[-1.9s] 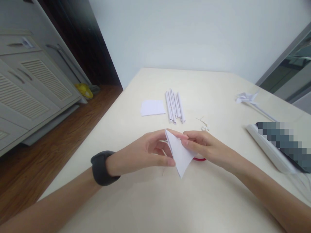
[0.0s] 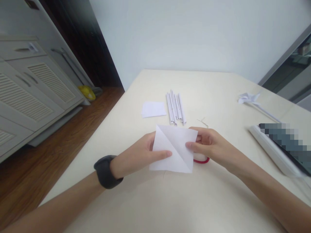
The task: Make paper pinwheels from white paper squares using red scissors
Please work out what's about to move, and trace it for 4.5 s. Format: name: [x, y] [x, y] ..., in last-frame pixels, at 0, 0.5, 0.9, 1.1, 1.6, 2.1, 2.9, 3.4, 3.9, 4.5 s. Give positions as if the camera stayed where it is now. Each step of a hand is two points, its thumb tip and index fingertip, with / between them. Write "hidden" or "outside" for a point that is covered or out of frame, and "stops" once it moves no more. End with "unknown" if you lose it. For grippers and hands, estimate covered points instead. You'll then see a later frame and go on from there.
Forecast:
creased white paper square: [174, 149] [175, 154] [178, 152] [178, 154] [179, 165] [171, 144] [170, 141] [171, 141] [168, 146] [165, 153]
left hand: [175, 150]/[178, 137] [172, 153]/[176, 151] [169, 151]/[175, 141] [165, 136]/[173, 143] [177, 157]/[174, 152] [170, 143]/[164, 136] [168, 142]/[168, 135] [168, 144]/[171, 134] [170, 142]/[173, 134] [164, 129]/[168, 133]
right hand: [188, 144]/[179, 142] [187, 149]/[181, 147] [192, 144]/[185, 146] [193, 143]/[186, 146] [194, 148]/[179, 153] [183, 144]/[180, 143] [184, 141]/[187, 152] [186, 142]/[187, 152] [182, 147]/[188, 158] [182, 151]/[189, 161]

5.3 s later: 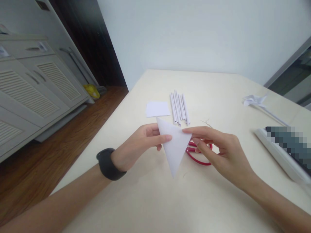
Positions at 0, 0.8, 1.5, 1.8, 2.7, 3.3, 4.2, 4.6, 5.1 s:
creased white paper square: [175, 143] [174, 141] [174, 141] [176, 140] [179, 135] [180, 132] [180, 143] [175, 156] [174, 159]
left hand: [175, 136]/[180, 132] [176, 142]/[178, 131] [177, 143]/[178, 131] [176, 144]/[181, 131] [175, 144]/[182, 139] [173, 145]/[184, 140] [179, 142]/[184, 140] [181, 150]/[188, 139] [180, 143]/[188, 142]
right hand: [197, 141]/[185, 134] [190, 140]/[189, 150] [190, 142]/[190, 150] [186, 151]/[192, 157] [191, 143]/[194, 150] [193, 138]/[196, 145] [189, 149]/[198, 158] [187, 160]/[200, 167] [186, 162]/[200, 168]

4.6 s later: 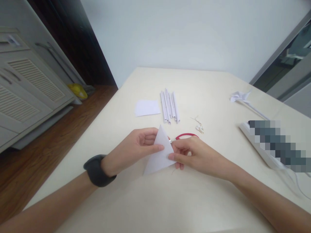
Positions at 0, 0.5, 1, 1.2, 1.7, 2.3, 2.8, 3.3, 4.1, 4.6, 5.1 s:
creased white paper square: [160, 154] [159, 158] [157, 161] [158, 163] [161, 162] [164, 140] [161, 134] [162, 135] [165, 141] [165, 139] [169, 141]
left hand: [166, 148]/[173, 137] [164, 141]/[172, 140] [164, 141]/[166, 145] [162, 138]/[165, 148] [160, 134]/[166, 138] [167, 145]/[175, 138] [166, 142]/[170, 142] [163, 143]/[167, 143] [171, 155]/[171, 137] [161, 143]/[162, 162] [167, 144]/[173, 133]
right hand: [172, 158]/[184, 163] [170, 159]/[185, 164] [170, 163]/[185, 167] [170, 165]/[186, 167] [173, 159]/[187, 163] [175, 150]/[184, 156] [179, 139]/[181, 150] [183, 146]/[182, 146] [178, 143]/[178, 145] [183, 140]/[182, 141] [177, 142]/[172, 139]

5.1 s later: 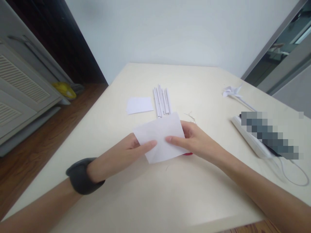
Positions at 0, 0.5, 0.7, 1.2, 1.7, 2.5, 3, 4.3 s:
creased white paper square: [160, 137] [160, 144] [153, 146] [154, 146] [153, 148] [161, 142] [163, 141] [166, 142]
left hand: [158, 140]/[165, 129] [161, 142]/[163, 130] [159, 141]/[167, 135] [153, 137]/[168, 129] [162, 151]/[165, 132] [162, 148]/[168, 148] [161, 156]/[163, 158] [161, 155]/[161, 158]
right hand: [169, 138]/[164, 135] [171, 140]/[165, 139] [169, 146]/[151, 136] [160, 164]/[151, 128] [159, 169]/[147, 132] [163, 147]/[165, 148] [166, 144]/[174, 148] [167, 141]/[171, 144]

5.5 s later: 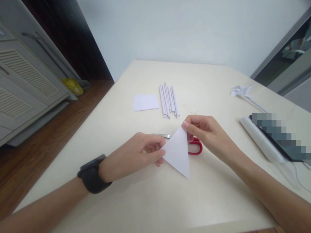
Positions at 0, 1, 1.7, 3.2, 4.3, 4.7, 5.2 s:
creased white paper square: [178, 151] [179, 149] [175, 135] [165, 145] [170, 140] stops
left hand: [165, 153]/[166, 162] [167, 150]/[164, 158] [168, 146]/[167, 141] [163, 140]/[166, 137] [167, 152]/[173, 131] [168, 152]/[174, 136] [166, 147]/[172, 138]
right hand: [184, 124]/[187, 137] [180, 126]/[190, 144] [182, 124]/[188, 136] [171, 141]/[169, 144] [177, 131]/[170, 129] [173, 137]/[170, 136] [174, 135]/[172, 136]

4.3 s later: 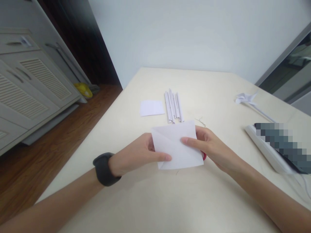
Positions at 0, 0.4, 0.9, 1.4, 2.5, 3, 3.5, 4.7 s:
creased white paper square: [177, 146] [177, 147] [177, 145] [178, 147] [168, 118] [152, 104] [137, 94] [148, 99]
red-handled scissors: [204, 156] hidden hidden hidden [183, 145] [184, 140] [184, 143] [178, 156]
left hand: [174, 158]/[180, 137] [175, 157]/[181, 143] [173, 152]/[178, 144] [171, 144]/[173, 148] [158, 124]/[149, 140] [146, 119]/[139, 136] [140, 115]/[143, 130] [151, 122]/[148, 152]
right hand: [183, 138]/[177, 135] [180, 144]/[177, 142] [181, 141]/[178, 142] [183, 142]/[183, 146] [191, 151]/[193, 147] [188, 144]/[185, 144] [184, 145]/[188, 159] [184, 164]/[165, 173]

